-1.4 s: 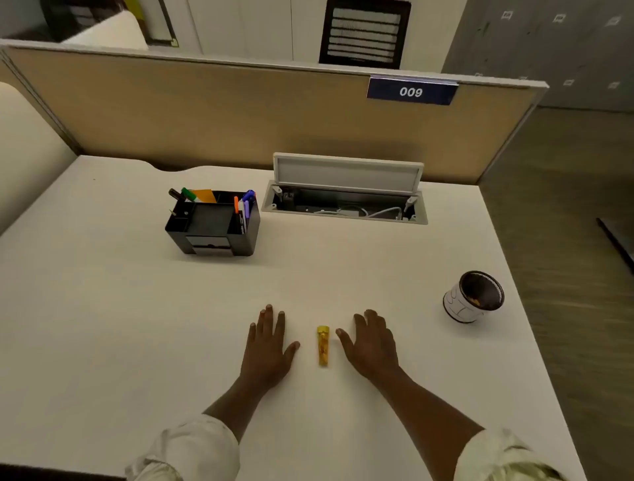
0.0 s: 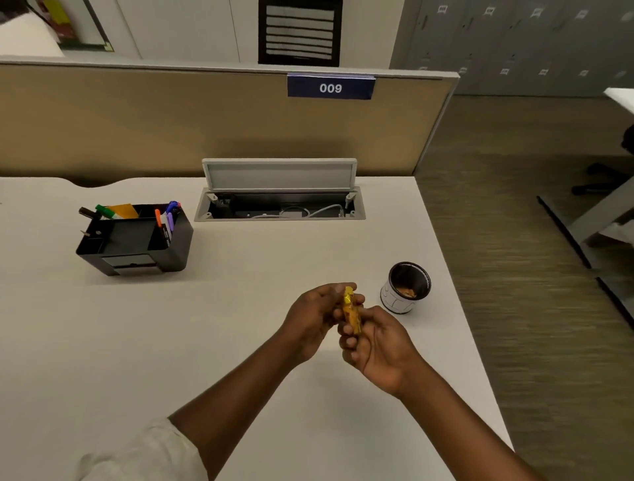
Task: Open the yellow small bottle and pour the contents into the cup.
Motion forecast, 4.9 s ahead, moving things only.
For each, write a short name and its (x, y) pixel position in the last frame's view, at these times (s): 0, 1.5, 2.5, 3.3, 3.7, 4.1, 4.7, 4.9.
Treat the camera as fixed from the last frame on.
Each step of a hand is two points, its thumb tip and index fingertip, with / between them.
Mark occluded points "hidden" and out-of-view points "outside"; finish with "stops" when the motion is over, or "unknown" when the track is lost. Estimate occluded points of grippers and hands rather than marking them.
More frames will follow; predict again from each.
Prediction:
small yellow bottle: (353, 314) (432, 286) (426, 280) (424, 274) (421, 276) (418, 275) (425, 271) (425, 271)
yellow bottle cap: (348, 294) (432, 270) (401, 250) (373, 276) (372, 281) (375, 286) (378, 294) (380, 290)
left hand: (339, 288)/(353, 289) (428, 261)/(432, 263) (396, 244)/(398, 246) (369, 268)/(370, 270) (369, 273)/(369, 274) (372, 279)/(373, 279) stops
right hand: (354, 309)/(332, 317) (440, 270)/(419, 286) (431, 276)/(415, 275) (428, 277)/(424, 261) (422, 274)/(425, 263) (422, 274)/(426, 261) (429, 274)/(433, 260) (432, 273)/(442, 264)

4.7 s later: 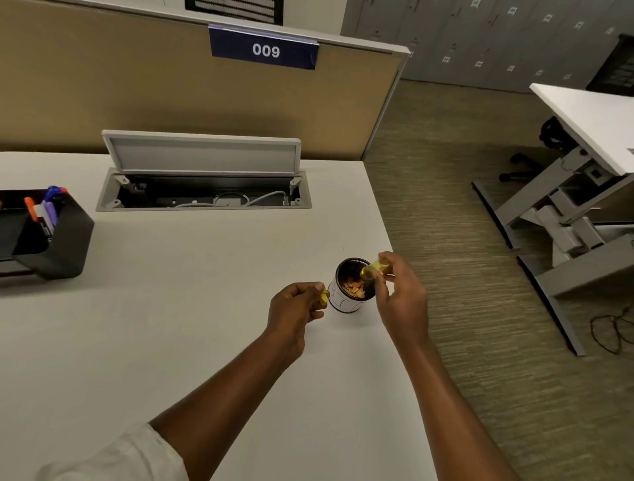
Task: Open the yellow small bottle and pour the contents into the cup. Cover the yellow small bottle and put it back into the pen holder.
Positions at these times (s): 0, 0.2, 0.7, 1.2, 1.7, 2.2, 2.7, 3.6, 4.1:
small yellow bottle: (374, 270) (374, 270) (317, 286) (260, 290) (192, 291) (161, 303) (143, 313) outside outside
yellow bottle cap: (324, 298) (326, 294) (289, 281) (234, 285) (181, 278) (144, 277) (129, 286) outside outside
left hand: (320, 289)/(322, 289) (320, 285)/(322, 284) (282, 278)/(281, 271) (220, 274)/(225, 273) (165, 271)/(177, 272) (135, 280)/(160, 283) (107, 282)/(141, 280) outside outside
right hand: (378, 273)/(383, 257) (382, 273)/(392, 263) (329, 290)/(341, 278) (259, 298)/(265, 282) (199, 293)/(199, 302) (179, 302)/(150, 322) (156, 307)/(122, 330) (113, 395)/(141, 344) (111, 393)/(147, 359)

